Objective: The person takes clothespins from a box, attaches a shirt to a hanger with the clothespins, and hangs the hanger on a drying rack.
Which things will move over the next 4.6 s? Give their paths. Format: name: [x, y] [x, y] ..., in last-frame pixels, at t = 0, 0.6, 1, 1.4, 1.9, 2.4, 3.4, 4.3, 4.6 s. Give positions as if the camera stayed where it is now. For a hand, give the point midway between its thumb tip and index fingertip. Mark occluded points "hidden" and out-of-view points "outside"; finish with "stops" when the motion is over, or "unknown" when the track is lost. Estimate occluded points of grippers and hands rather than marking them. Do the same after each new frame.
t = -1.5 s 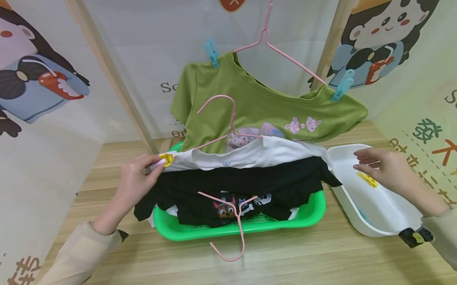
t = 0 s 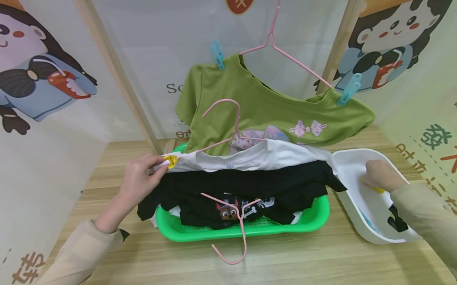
white T-shirt: [249, 160] [249, 160] [249, 160] [249, 160] [248, 160] [247, 161] [242, 162] [235, 150] [235, 142]
pink wire hanger: [236, 135] [236, 134] [236, 134] [236, 134] [237, 136] [237, 136] [236, 142] [238, 105] [243, 60]
yellow clothespin: [171, 162] [171, 161] [171, 161] [171, 162] [171, 162] [171, 163] [171, 167] [166, 137] [167, 101]
yellow clothespin: [376, 188] [372, 164] [365, 162] [343, 160] [313, 150] [294, 140] [288, 143] [301, 123] [316, 85]
left hand: [167, 163] [167, 162] [166, 163] [166, 163] [166, 164] [166, 164] [167, 166] [164, 136] [164, 106]
right hand: [353, 174] [355, 156] [350, 155] [332, 153] [306, 147] [287, 139] [280, 146] [293, 130] [306, 98]

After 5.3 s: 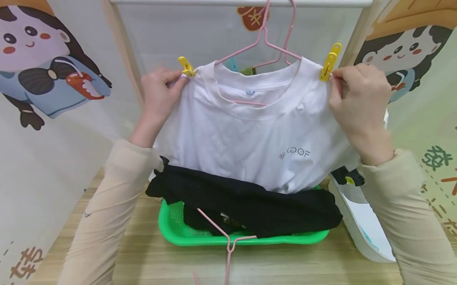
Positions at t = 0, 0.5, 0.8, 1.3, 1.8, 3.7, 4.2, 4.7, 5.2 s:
white T-shirt: [251, 133] [253, 140] [254, 141] [261, 137] stops
pink wire hanger: [263, 36] [258, 52] stops
yellow clothespin: [186, 66] [189, 82] [191, 82] stops
yellow clothespin: [330, 63] [320, 79] stops
pink wire hanger: [231, 246] [231, 246] [231, 246] [231, 246] [231, 246] [231, 238] [243, 209] [247, 172] [249, 159]
light blue clothespin: hidden hidden hidden hidden hidden hidden [371, 233] [376, 219] [388, 190]
left hand: [185, 81] [188, 92] [190, 92] [183, 101] [186, 155] [187, 179] [185, 179] [185, 180] [184, 176]
right hand: [322, 78] [313, 92] [312, 94] [338, 95] [377, 109] unknown

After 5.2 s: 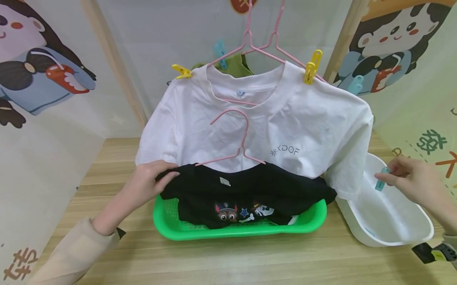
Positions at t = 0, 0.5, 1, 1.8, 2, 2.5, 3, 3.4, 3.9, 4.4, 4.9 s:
black cartoon T-shirt: [243, 194] [243, 193] [243, 193] [242, 194] [242, 193] [242, 195] [239, 198] [234, 200] [230, 199] [228, 200] [226, 200]
pink wire hanger: [242, 151] [242, 149] [242, 147] [243, 149] [243, 149] [242, 148] [246, 133] [245, 136] [243, 150] stops
light blue clothespin: [382, 179] [375, 173] [346, 178] [271, 174] [261, 171] [241, 167] [209, 167] [184, 165] [174, 158] [174, 161] [174, 164]
right hand: [365, 174] [362, 169] [331, 172] [263, 168] [256, 166] [235, 163] [207, 162] [186, 160] [175, 154] [173, 155] [173, 159]

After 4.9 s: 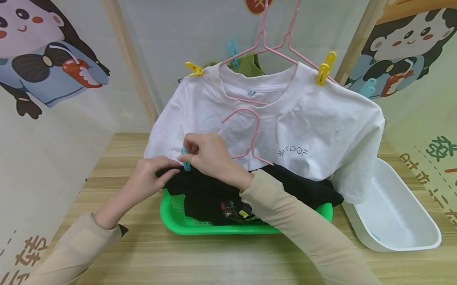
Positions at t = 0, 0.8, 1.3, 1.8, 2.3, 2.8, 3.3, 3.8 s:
black cartoon T-shirt: [233, 198] [233, 197] [233, 199] [242, 201] [246, 195] stops
right hand: [183, 155] [182, 161] [179, 159] [202, 163] [241, 170] [276, 177] [311, 183] [346, 195]

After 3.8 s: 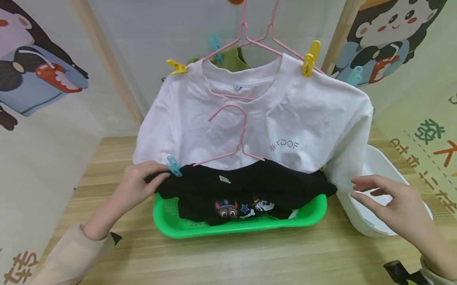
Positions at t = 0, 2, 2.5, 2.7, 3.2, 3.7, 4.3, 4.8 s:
light blue clothespin: [370, 223] hidden [369, 215] [369, 215] [369, 219] [369, 210] [378, 198] [363, 196]

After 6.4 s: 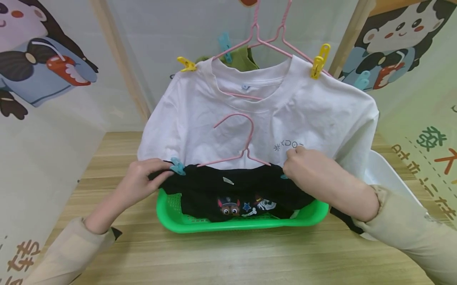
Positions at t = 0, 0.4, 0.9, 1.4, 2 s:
black cartoon T-shirt: [245, 192] [245, 191] [245, 190] [245, 192] [245, 173]
pink wire hanger: [246, 153] [245, 151] [245, 151] [245, 153] [244, 114]
light blue clothespin: [178, 166] [178, 166] [178, 165] [177, 166] [168, 136]
light blue clothespin: [286, 175] [295, 171] [295, 169] [295, 172] [304, 141]
left hand: [172, 170] [173, 170] [173, 170] [173, 170] [165, 150]
right hand: [286, 171] [295, 175] [297, 181] [300, 182] [311, 161]

